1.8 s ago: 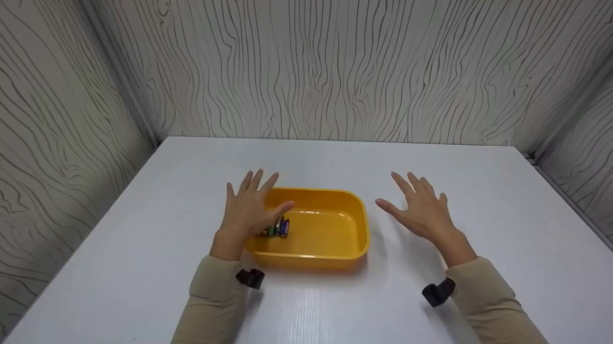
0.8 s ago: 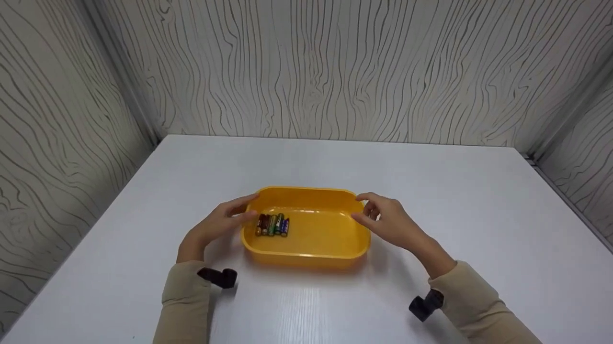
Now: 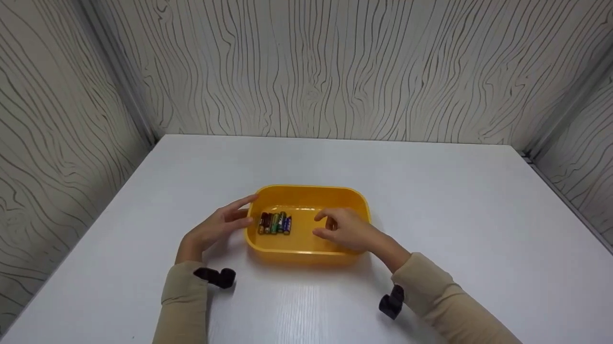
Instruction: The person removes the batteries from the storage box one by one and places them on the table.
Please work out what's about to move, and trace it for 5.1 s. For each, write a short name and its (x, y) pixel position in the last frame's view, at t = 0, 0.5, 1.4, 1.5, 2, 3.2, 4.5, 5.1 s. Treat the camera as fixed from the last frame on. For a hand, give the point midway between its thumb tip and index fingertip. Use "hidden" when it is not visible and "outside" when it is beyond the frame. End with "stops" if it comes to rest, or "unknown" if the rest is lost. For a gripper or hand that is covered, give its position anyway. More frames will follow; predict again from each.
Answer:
blue and yellow battery: (288, 225) (288, 225) (288, 225) (293, 221) (293, 221) (304, 209) (357, 209) (382, 205)
right hand: (321, 237) (312, 234) (296, 232) (296, 232) (298, 231) (308, 219) (359, 218) (383, 216)

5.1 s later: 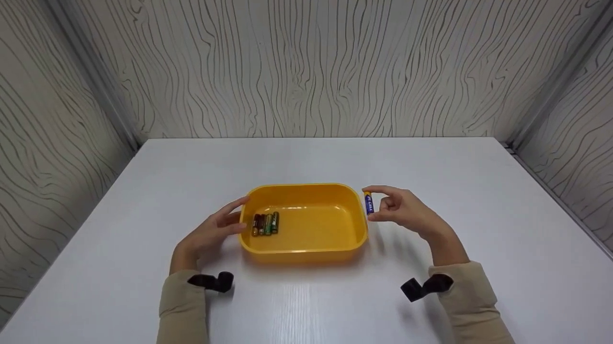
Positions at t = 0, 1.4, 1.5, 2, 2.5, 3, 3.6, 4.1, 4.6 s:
blue and yellow battery: (369, 203) (383, 220) (384, 221) (383, 224) stops
right hand: (371, 213) (387, 228) (387, 229) (388, 231) (388, 233) (388, 232) (383, 218) (369, 209) (344, 219)

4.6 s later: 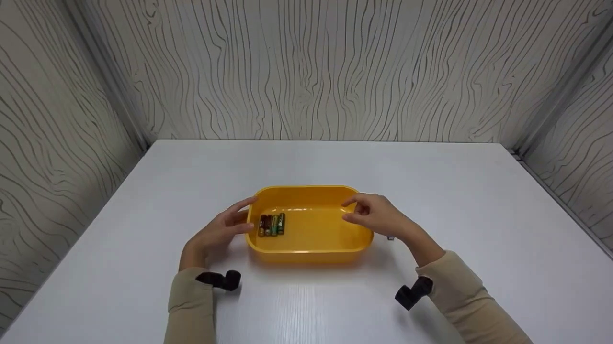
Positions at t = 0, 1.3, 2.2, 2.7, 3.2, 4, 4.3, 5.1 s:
dark green battery: (281, 224) (281, 224) (281, 224) (281, 224) (282, 223) (281, 220) (282, 215) (289, 213)
right hand: (350, 221) (304, 236) (292, 235) (287, 233) (287, 233) (287, 232) (287, 227) (294, 224)

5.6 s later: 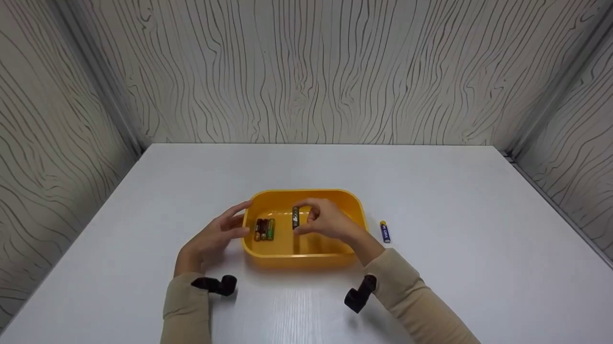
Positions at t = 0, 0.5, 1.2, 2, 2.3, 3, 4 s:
dark green battery: (295, 218) (309, 215) (332, 213) (354, 209) (364, 207) (388, 214) (393, 229)
right hand: (300, 228) (313, 225) (337, 223) (358, 219) (369, 218) (393, 225) (397, 237)

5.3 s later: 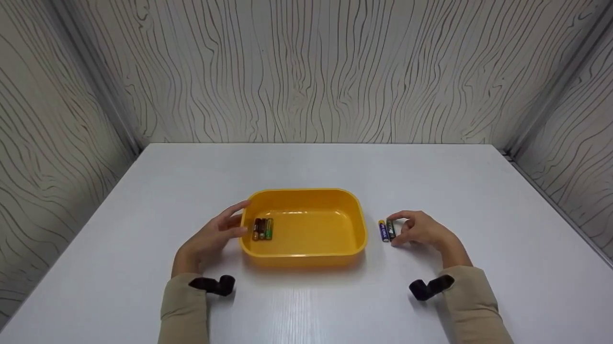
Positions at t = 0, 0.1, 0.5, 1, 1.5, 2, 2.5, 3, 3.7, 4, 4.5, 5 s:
right hand: (396, 239) (396, 239) (395, 234) (384, 218) (365, 219) (343, 229) (321, 240) (306, 241) (285, 242) (280, 243) (277, 237) (276, 239)

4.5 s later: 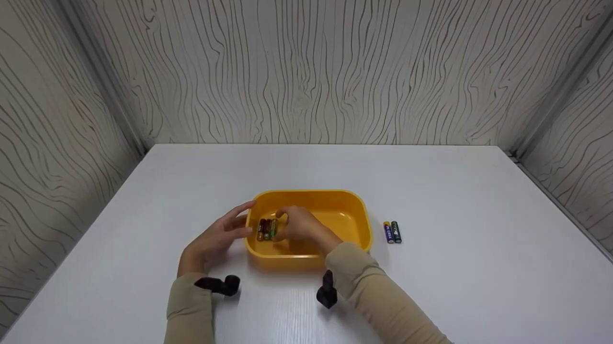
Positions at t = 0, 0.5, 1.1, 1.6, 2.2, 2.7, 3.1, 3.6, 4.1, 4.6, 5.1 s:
light green battery: (273, 229) (274, 228) (273, 228) (275, 225) (280, 227) (292, 221) (302, 217) (313, 215) (325, 213) (338, 215) (351, 213)
right hand: (281, 237) (280, 240) (281, 239) (281, 235) (285, 236) (296, 230) (306, 226) (317, 225) (328, 223) (342, 225) (355, 223)

